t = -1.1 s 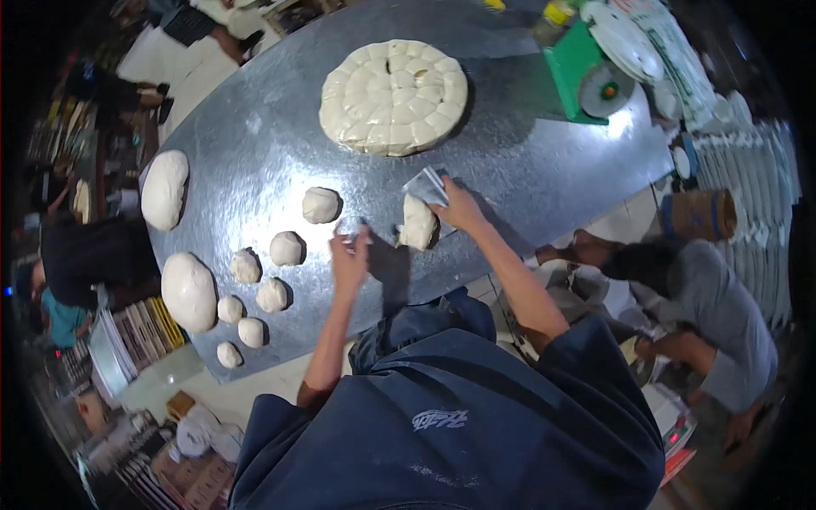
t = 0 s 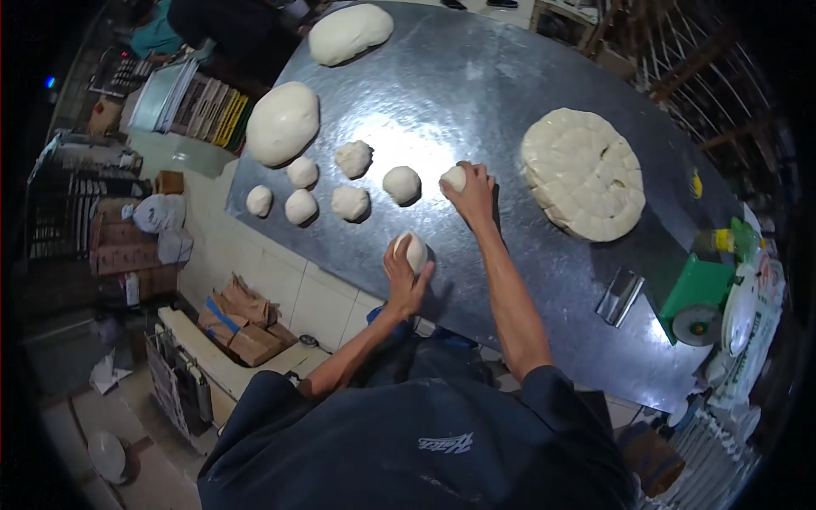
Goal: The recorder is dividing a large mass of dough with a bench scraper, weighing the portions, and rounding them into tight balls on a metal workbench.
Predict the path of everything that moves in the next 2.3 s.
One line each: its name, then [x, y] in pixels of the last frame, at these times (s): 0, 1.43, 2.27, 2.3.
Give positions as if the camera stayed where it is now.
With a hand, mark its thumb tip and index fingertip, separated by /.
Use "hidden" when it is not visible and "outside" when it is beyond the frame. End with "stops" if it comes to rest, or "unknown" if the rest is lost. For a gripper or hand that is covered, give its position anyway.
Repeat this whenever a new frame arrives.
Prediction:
cut dough portion: [412, 252] [395, 253] stops
dough ball: [455, 180] [475, 263] stops
left hand: [432, 269]/[416, 246] [279, 211]/[277, 192] [347, 169]/[339, 148] [353, 167]/[347, 146]
right hand: [449, 184]/[471, 166] [273, 190]/[283, 192] [473, 236]/[482, 246] [476, 238]/[482, 249]

